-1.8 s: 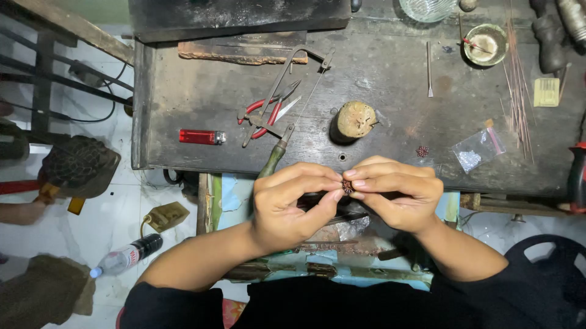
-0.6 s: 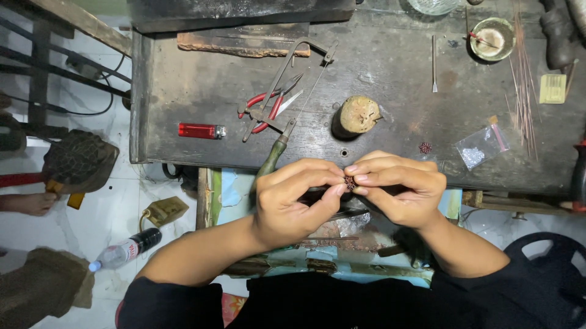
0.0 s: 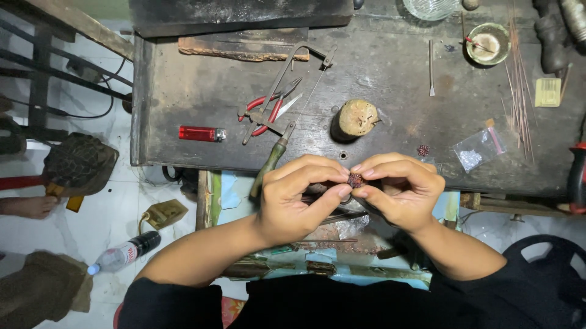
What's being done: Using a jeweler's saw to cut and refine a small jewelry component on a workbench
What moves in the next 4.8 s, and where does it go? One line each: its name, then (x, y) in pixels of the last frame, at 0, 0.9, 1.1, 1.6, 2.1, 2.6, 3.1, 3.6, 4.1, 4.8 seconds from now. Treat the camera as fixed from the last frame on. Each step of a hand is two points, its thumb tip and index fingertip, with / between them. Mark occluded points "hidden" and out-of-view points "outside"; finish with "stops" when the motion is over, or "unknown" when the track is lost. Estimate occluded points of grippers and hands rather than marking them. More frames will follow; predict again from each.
small beaded copper jewelry piece: (355, 180) (357, 184) (358, 186) (358, 188) (359, 189) (360, 191) (360, 194) (358, 191) (359, 193) (359, 196)
left hand: (348, 184)/(345, 178) (347, 181)/(352, 185) (348, 183)/(350, 188) (348, 186)/(351, 191) (349, 187)/(351, 188) (351, 190)/(354, 193) (347, 190)/(353, 196) (347, 193)/(349, 194) (349, 194)/(349, 196) (351, 197)/(352, 199)
right hand: (355, 189)/(365, 178) (356, 193)/(366, 183) (356, 195)/(367, 185) (357, 199)/(368, 187) (355, 196)/(369, 188) (356, 192)/(368, 190) (356, 192)/(368, 192) (355, 197)/(367, 189) (355, 197)/(367, 188) (354, 201)/(366, 194)

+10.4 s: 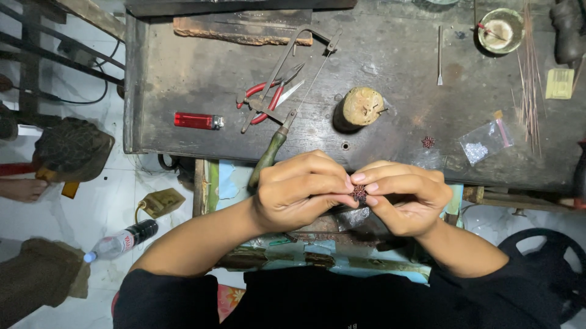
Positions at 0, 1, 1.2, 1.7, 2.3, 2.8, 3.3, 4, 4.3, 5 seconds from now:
small beaded copper jewelry piece: (359, 193) (360, 194) (360, 194) (361, 194) (369, 181) (315, 204) (330, 190) (341, 170) hidden hidden
left hand: (356, 197)/(351, 193) (358, 200)/(353, 195) (358, 200)/(353, 195) (358, 198)/(353, 196) (369, 188)/(365, 178) (299, 201)/(304, 196) (308, 184)/(317, 179) (317, 168)/(319, 157) (314, 168)/(320, 148) (256, 163)/(236, 132)
right hand: (364, 196)/(368, 191) (363, 196)/(367, 193) (364, 197)/(368, 195) (364, 197)/(368, 195) (374, 185)/(377, 180) (325, 215)/(324, 194) (352, 201)/(353, 189) (370, 186)/(372, 175) (421, 157)/(418, 145) (398, 101)/(394, 91)

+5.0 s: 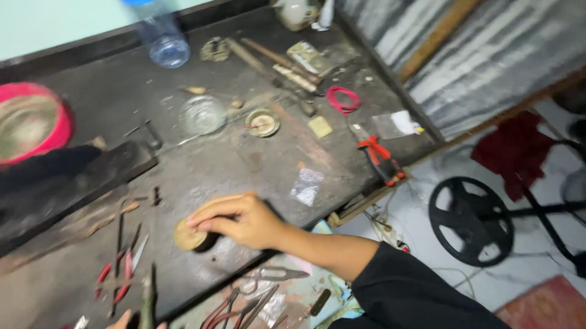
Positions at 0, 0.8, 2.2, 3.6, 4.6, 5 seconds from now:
small beaded copper jewelry piece: hidden (199, 203) (183, 239) (189, 238) stops
jeweler's saw with green handle: (135, 279) (113, 255) (201, 292) (126, 300) (119, 308) (119, 308)
left hand: (166, 321)/(131, 307) (124, 304)/(123, 286) (190, 310)/(178, 296) (141, 321)/(147, 315) (202, 245)/(166, 234) (198, 250)/(161, 239)
right hand: (199, 225)/(191, 222) (204, 206)/(202, 197) (189, 239)/(190, 239) (195, 241)/(197, 238) stops

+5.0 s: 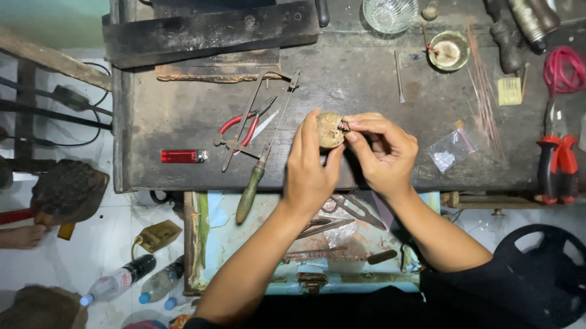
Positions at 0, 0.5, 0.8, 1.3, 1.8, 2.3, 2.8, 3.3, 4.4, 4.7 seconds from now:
jeweler's saw with green handle: (254, 154) (255, 152) (295, 156) (348, 168) (347, 169) (347, 171) (345, 177) (341, 188) stops
left hand: (341, 142)/(317, 112) (259, 186)/(257, 168) (294, 196)/(288, 170) (329, 190)/(326, 191) (323, 190)/(326, 168) (317, 194)/(324, 170) (319, 201)/(322, 178) (314, 208)/(317, 189) (315, 210)/(314, 197) (313, 210)/(313, 203)

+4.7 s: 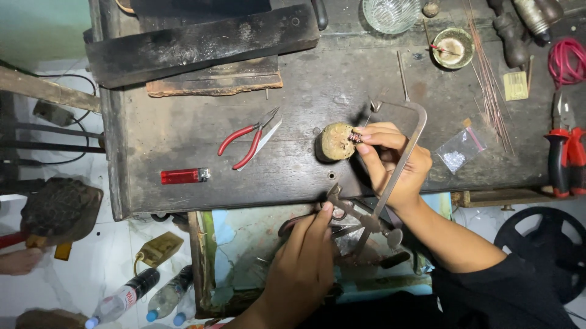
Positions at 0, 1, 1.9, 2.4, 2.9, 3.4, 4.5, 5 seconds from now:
jeweler's saw with green handle: (355, 207) (357, 204) (357, 204) (351, 220) (351, 220) (340, 206) (310, 186) (302, 199)
left hand: (332, 233)/(330, 223) (330, 229)/(329, 212) (331, 227)/(331, 214) (326, 243)/(325, 223) (326, 241)/(324, 218) (323, 239)/(321, 213) (320, 228)/(322, 199) (312, 237)/(314, 208)

